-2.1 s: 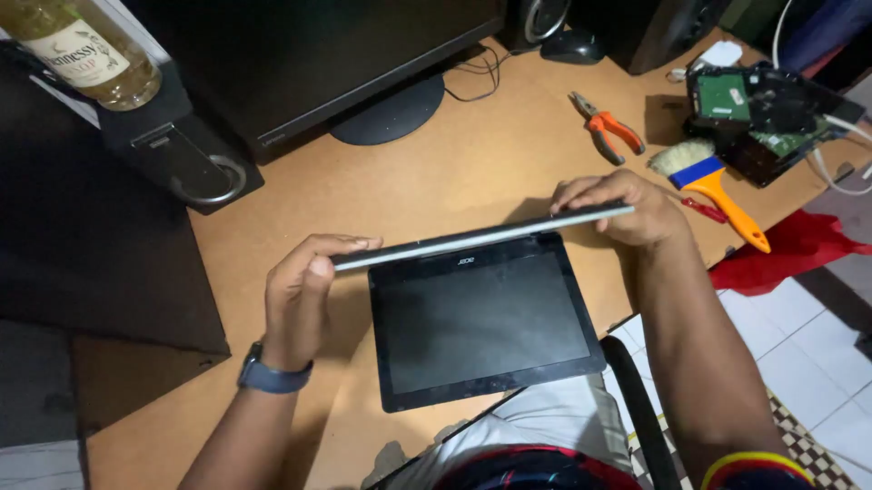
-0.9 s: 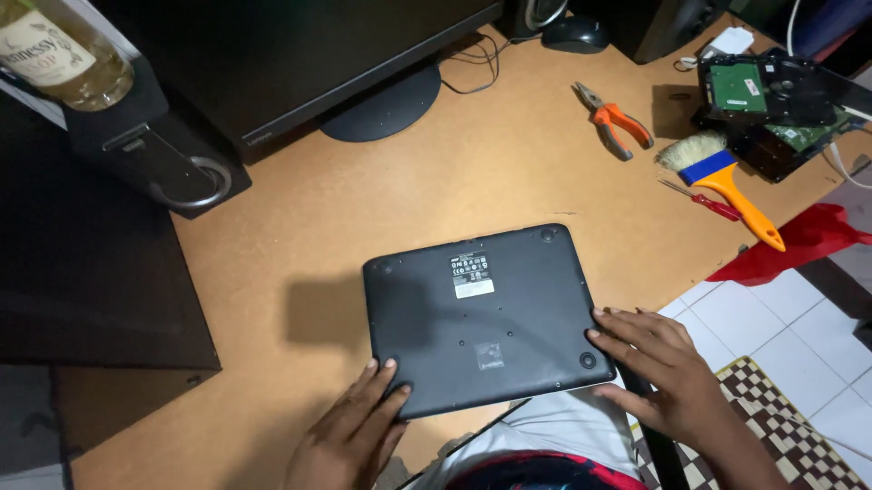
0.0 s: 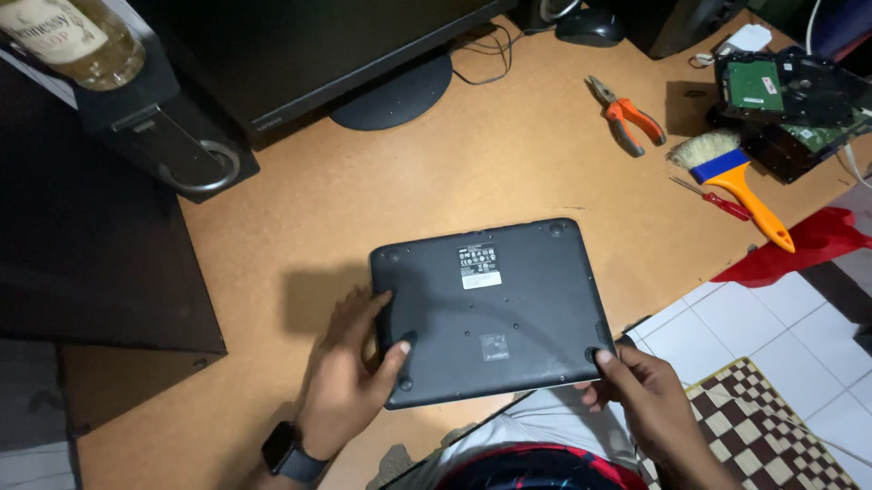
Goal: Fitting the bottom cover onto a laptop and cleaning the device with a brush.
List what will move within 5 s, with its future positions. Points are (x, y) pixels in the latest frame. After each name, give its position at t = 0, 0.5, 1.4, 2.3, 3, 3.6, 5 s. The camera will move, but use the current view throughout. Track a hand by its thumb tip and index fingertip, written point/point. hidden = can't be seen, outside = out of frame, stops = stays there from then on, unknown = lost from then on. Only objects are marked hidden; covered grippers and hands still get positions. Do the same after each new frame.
silver and black Acer laptop: (490, 313) (486, 311) (471, 241) (562, 274) (568, 305) (572, 301) (500, 305)
left hand: (402, 345)/(387, 295) (383, 350)/(372, 312) (356, 312)/(263, 240) (383, 314)/(379, 275) (476, 443)/(484, 386) (504, 413)/(495, 376) (300, 319)/(300, 277)
right hand: (597, 352)/(579, 376) (599, 379)/(586, 390) (562, 276)/(569, 282) (585, 257)/(573, 234) (623, 289)/(602, 248) (619, 286)/(602, 241) (688, 398)/(711, 364)

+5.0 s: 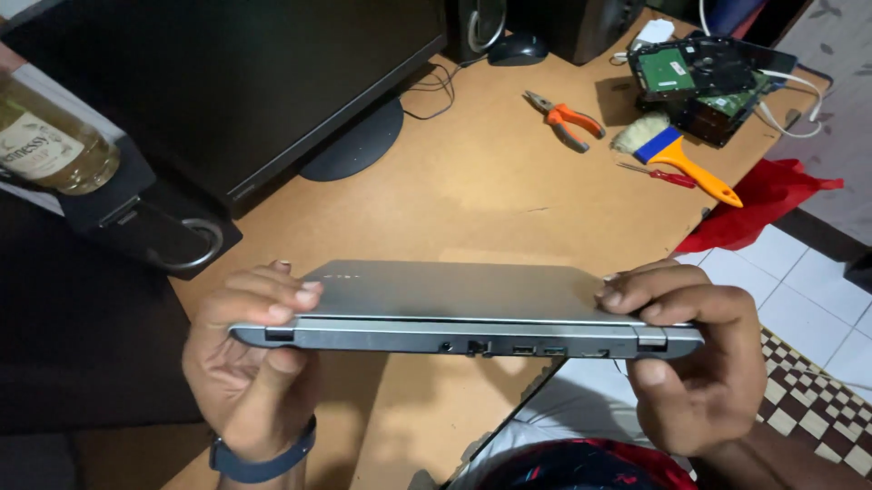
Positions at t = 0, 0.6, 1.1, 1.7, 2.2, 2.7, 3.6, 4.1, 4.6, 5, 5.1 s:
left hand: (289, 354)/(285, 320) (283, 343)/(278, 313) (289, 351)/(280, 325) (290, 360)/(281, 338) (296, 346)/(286, 328) (290, 347)/(282, 324) (305, 315)/(304, 297) (325, 298)/(319, 278) (338, 288)/(335, 272) (349, 302)/(365, 292) (381, 323)/(378, 287)
right hand: (646, 355)/(659, 320) (626, 353)/(641, 326) (612, 362)/(652, 324) (604, 369)/(633, 340) (599, 366)/(616, 342) (604, 387)/(650, 348) (605, 353)/(619, 314) (610, 292)/(586, 272) (560, 285)/(563, 257) (561, 280)/(566, 262) (562, 287)/(566, 271)

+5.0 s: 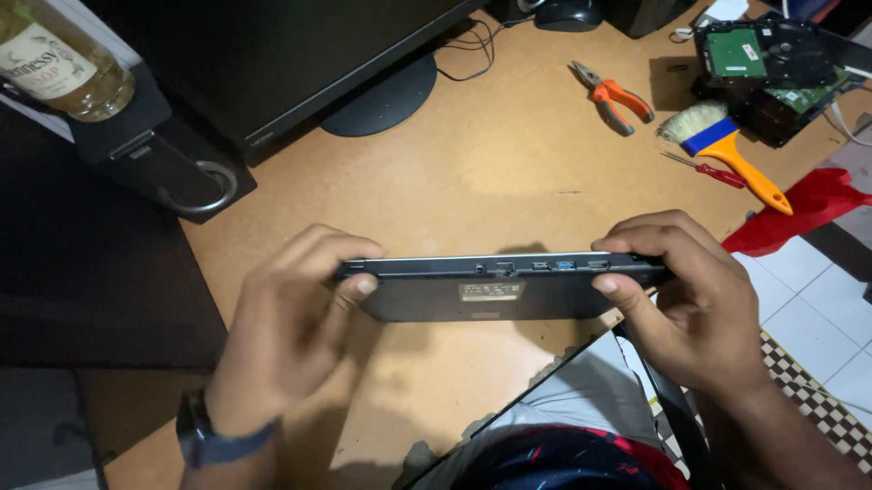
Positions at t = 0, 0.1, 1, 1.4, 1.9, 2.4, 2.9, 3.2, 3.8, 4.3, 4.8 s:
silver and black Acer laptop: (493, 284) (497, 288) (519, 330) (497, 340) (497, 341) (497, 341) (505, 331) (502, 330) (490, 285) stops
left hand: (369, 271)/(385, 261) (401, 297)/(401, 258) (523, 376)/(500, 336) (408, 383)/(422, 355) (335, 397)/(335, 363) (405, 404)/(401, 345) (498, 370)/(510, 339) (490, 375)/(513, 342) (324, 309)/(345, 272) (333, 293)/(338, 279) (344, 298)/(337, 286)
right hand: (598, 272)/(605, 253) (598, 280)/(604, 263) (580, 363)/(603, 329) (579, 371)/(615, 334) (582, 379)/(619, 325) (576, 374)/(615, 309) (575, 376)/(617, 312) (579, 377)/(608, 326) (596, 271)/(604, 246) (596, 263)/(608, 239) (603, 273)/(631, 243)

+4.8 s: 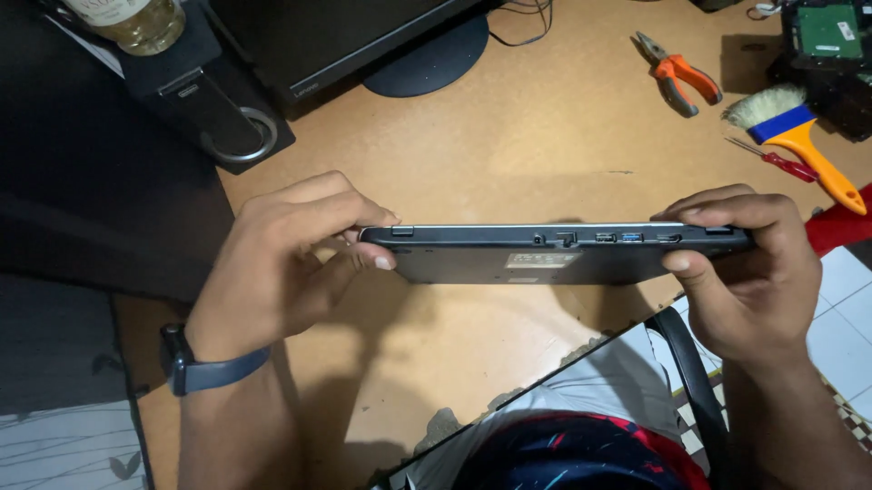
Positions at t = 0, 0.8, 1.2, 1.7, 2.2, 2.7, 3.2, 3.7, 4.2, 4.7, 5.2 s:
silver and black Acer laptop: (548, 252) (562, 291) (573, 293) (567, 293) (559, 295) (561, 288) (558, 275) (524, 262) (514, 255) (520, 257) (523, 253)
paintbrush with orange handle: (793, 139) (793, 139) (793, 139) (793, 139) (793, 139) (793, 139) (794, 135) (806, 120) (870, 184) (737, 305) (777, 251)
left hand: (403, 251)/(395, 238) (559, 331)/(547, 271) (563, 305)/(565, 277) (578, 322)/(565, 283) (568, 325)/(556, 291) (562, 313)/(552, 281) (561, 303)/(540, 264) (521, 281)/(503, 254) (515, 282)/(498, 251) (522, 287)/(510, 250) (502, 281)/(508, 245)
right hand: (670, 252)/(706, 223) (681, 313)/(708, 279) (681, 315)/(701, 281) (667, 331)/(716, 266) (664, 345)/(683, 292) (833, 174)/(862, 148) (789, 174)/(809, 146) (799, 140)/(820, 130) outside (774, 381)/(757, 308) (742, 172)/(711, 196)

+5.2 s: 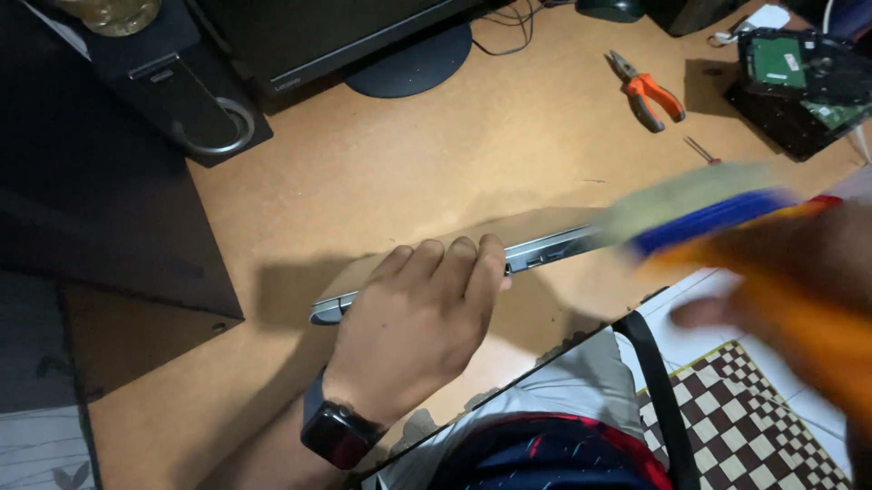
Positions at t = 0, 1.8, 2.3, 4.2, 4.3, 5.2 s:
silver and black Acer laptop: (504, 252) (488, 239) stops
paintbrush with orange handle: (736, 252) (602, 338) (625, 329) (624, 305) (721, 245) (642, 302)
left hand: (484, 278)/(489, 244) (501, 274)/(491, 241) (501, 274)/(490, 247) (503, 267)/(490, 245) (508, 266)/(491, 240) (499, 270)/(496, 241)
right hand: (703, 181)/(675, 203) (586, 345)/(589, 346) (600, 334)/(600, 342) (619, 293)/(629, 291) (667, 264)/(667, 261) (608, 309)/(616, 316)

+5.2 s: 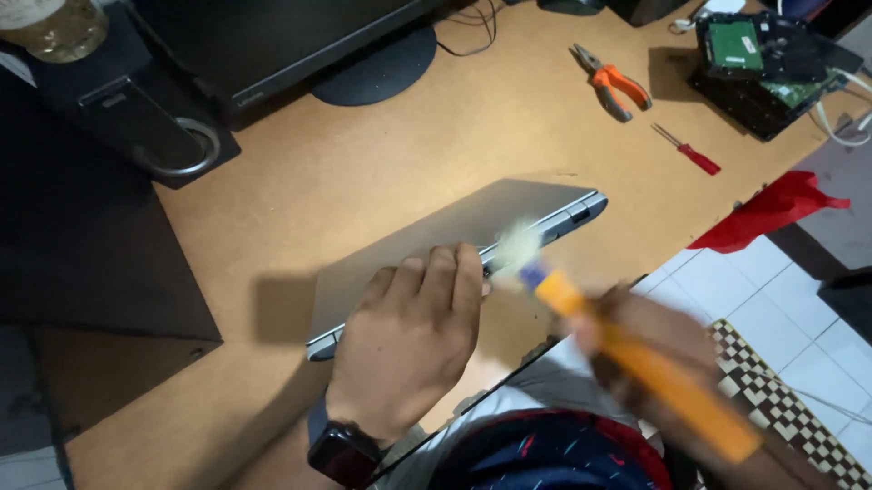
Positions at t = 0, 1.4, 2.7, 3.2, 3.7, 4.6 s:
paintbrush with orange handle: (593, 320) (596, 240) (547, 361) (573, 334) (613, 299) (595, 177)
left hand: (469, 284)/(465, 254) (422, 290)/(417, 254) (372, 311)/(381, 297) (361, 312)/(384, 293) (379, 305)/(384, 295) (375, 299)/(367, 289)
right hand: (579, 317)/(589, 322) (559, 226)/(549, 214) (556, 376)/(555, 342) (607, 349)/(592, 349) (583, 303)/(575, 296) (541, 235)/(527, 213)

